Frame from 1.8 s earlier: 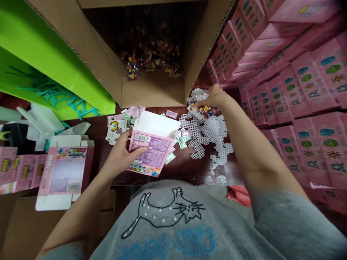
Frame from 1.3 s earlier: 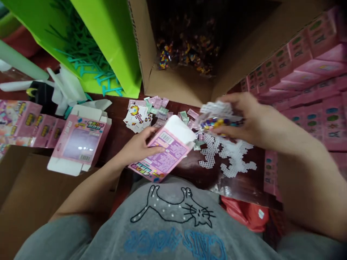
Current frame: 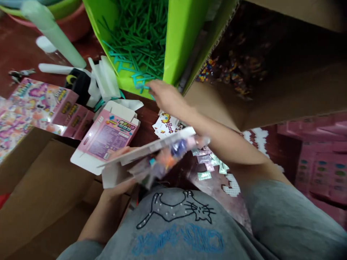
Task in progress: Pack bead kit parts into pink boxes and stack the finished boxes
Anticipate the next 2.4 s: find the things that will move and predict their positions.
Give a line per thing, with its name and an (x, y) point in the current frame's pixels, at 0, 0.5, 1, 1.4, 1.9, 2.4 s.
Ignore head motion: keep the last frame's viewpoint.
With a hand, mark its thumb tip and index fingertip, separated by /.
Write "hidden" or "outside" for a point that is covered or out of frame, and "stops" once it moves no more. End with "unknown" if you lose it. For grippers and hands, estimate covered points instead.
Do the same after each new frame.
pink bead kit box: (146, 160) (212, 192) hidden hidden hidden (246, 242)
bead bag with pegboard and card: (171, 155) (182, 160) (172, 164) (173, 165) (174, 166) hidden
teal plastic tweezers: hidden (194, 135) (201, 137) (208, 140) (276, 153) (198, 168)
left hand: (147, 171)/(142, 153) (175, 174)/(173, 157) (166, 176)/(161, 161) (161, 170)/(150, 156) (171, 183)/(165, 162) (196, 186)/(186, 161)
right hand: (153, 93)/(146, 92) (198, 139)/(195, 135) unknown

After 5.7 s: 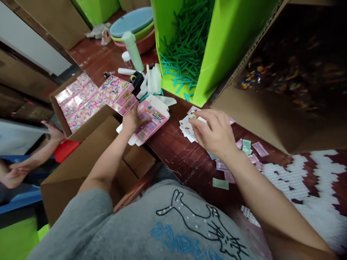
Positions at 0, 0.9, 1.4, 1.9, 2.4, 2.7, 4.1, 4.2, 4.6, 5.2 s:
pink bead kit box: hidden (219, 153) (233, 167) (222, 167) (184, 145) (184, 145) (195, 147) (197, 152) (195, 158) (189, 157)
bead bag with pattern card: hidden hidden hidden hidden (192, 116) (191, 117) (298, 157) (310, 175) (291, 190) (273, 166)
right hand: (195, 128)/(188, 123) (224, 154)/(241, 134) (239, 168)/(245, 153) (240, 164)/(234, 161) (187, 121)/(196, 114) (192, 117)/(194, 116) (300, 125)/(302, 121) (307, 141)/(304, 136) (295, 190)/(288, 188) (280, 160)/(274, 167)

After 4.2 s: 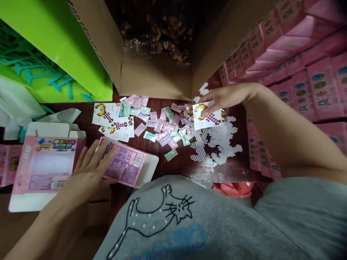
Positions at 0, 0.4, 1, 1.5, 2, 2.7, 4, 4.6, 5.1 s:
pink bead kit box: (126, 164) (125, 164) (117, 169) (129, 156) (145, 149) (144, 146) (112, 159) (119, 160) (135, 152)
bead bag with pattern card: (203, 115) (203, 129) (186, 123) (189, 128) (167, 120) (140, 128) (89, 168) (94, 183) hidden
teal plastic tweezers: hidden hidden hidden hidden hidden hidden hidden (66, 107) (95, 167)
left hand: (120, 174)/(117, 150) (116, 166)/(127, 143) (118, 171)/(116, 157) (124, 165)/(116, 149) (139, 160)/(127, 141) (122, 163)/(112, 148) (87, 188)/(80, 182) (101, 198)/(81, 190) (119, 185)/(100, 165)
right hand: (188, 95)/(188, 89) (204, 128)/(202, 127) (186, 117)/(188, 122) (186, 129)/(198, 115) (172, 133)/(166, 116) (125, 169)/(100, 153) (78, 107)/(82, 105) (75, 109)/(73, 108) (73, 182)/(71, 168)

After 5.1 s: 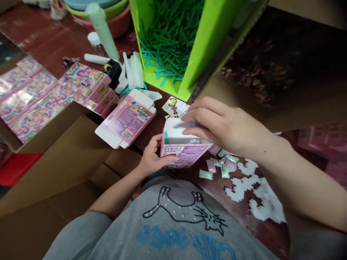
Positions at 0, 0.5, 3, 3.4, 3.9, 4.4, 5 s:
pink bead kit box: (184, 146) (196, 159) (90, 82) stops
pink bead kit box: (126, 119) (126, 119) (191, 139) (211, 149) (207, 164) (209, 166) (188, 157)
left hand: (178, 160)/(168, 138) (197, 169)/(192, 142) (192, 137)/(190, 127) (208, 159)/(205, 142) (206, 145)/(199, 141) (209, 145)/(201, 142) (176, 142)/(170, 141)
right hand: (182, 135)/(176, 127) (226, 168)/(233, 151) (213, 134)/(206, 121) (239, 152)/(260, 137) (233, 159)/(234, 154) (227, 153)/(227, 152) (193, 115)/(191, 113)

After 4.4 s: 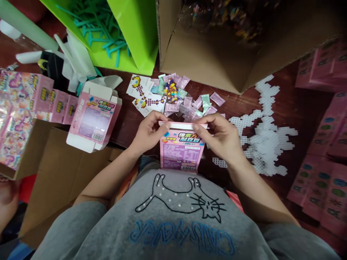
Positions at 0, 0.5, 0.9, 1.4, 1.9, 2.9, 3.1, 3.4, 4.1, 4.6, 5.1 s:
pink bead kit box: (182, 147) (155, 144) (151, 142) (147, 138) (149, 137) (149, 137) (149, 137) (149, 137) (150, 147) (163, 156) (147, 160)
bead bag with pattern card: hidden hidden hidden hidden hidden (187, 140) (193, 156) (207, 154) (232, 162) (184, 131) (172, 138)
left hand: (172, 126)/(166, 124) (137, 133)/(134, 133) (124, 137)/(123, 140) (139, 115)/(130, 106) (148, 92)/(147, 93) (191, 135)/(185, 136) (196, 160)/(194, 156) (205, 164)/(208, 146) (149, 147)/(163, 127) (159, 156)/(149, 129) (154, 159)/(153, 137)
right hand: (194, 129)/(196, 127) (147, 95)/(152, 92) (138, 93)/(138, 80) (151, 98)/(153, 101) (206, 30)/(205, 33) (190, 145)/(182, 117) (194, 168)/(196, 153) (208, 169)/(200, 142) (237, 159)/(221, 149) (187, 141)/(189, 125) (180, 148)/(175, 140)

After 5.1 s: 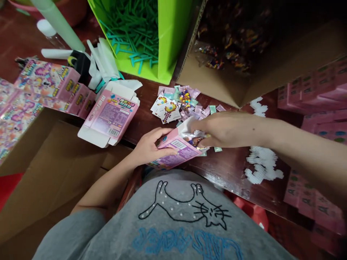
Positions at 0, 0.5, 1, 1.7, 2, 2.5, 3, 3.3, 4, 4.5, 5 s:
pink bead kit box: (178, 148) (163, 125) (137, 112) (124, 116) (115, 102) (152, 118) (199, 139) (210, 137) (223, 149) (220, 152) (219, 154)
bead bag with pattern card: (194, 134) (169, 113) (146, 113) hidden hidden hidden hidden hidden hidden hidden hidden
teal plastic tweezers: hidden hidden hidden hidden hidden (180, 107) (252, 150) (217, 127) (197, 129) (200, 131) (203, 134)
left hand: (177, 152)/(175, 132) (163, 136)/(155, 119) (141, 135)/(125, 125) (133, 131)/(122, 131) (114, 121)/(106, 120) unknown
right hand: (203, 142)/(196, 137) (181, 119)/(173, 112) (141, 79)/(132, 67) (179, 54)/(170, 61) (162, 123)/(151, 122) (182, 115)/(176, 114) (229, 149)/(228, 150) (227, 137)/(218, 132) (226, 149)/(238, 125) (223, 154)/(226, 137) (223, 148)/(228, 134)

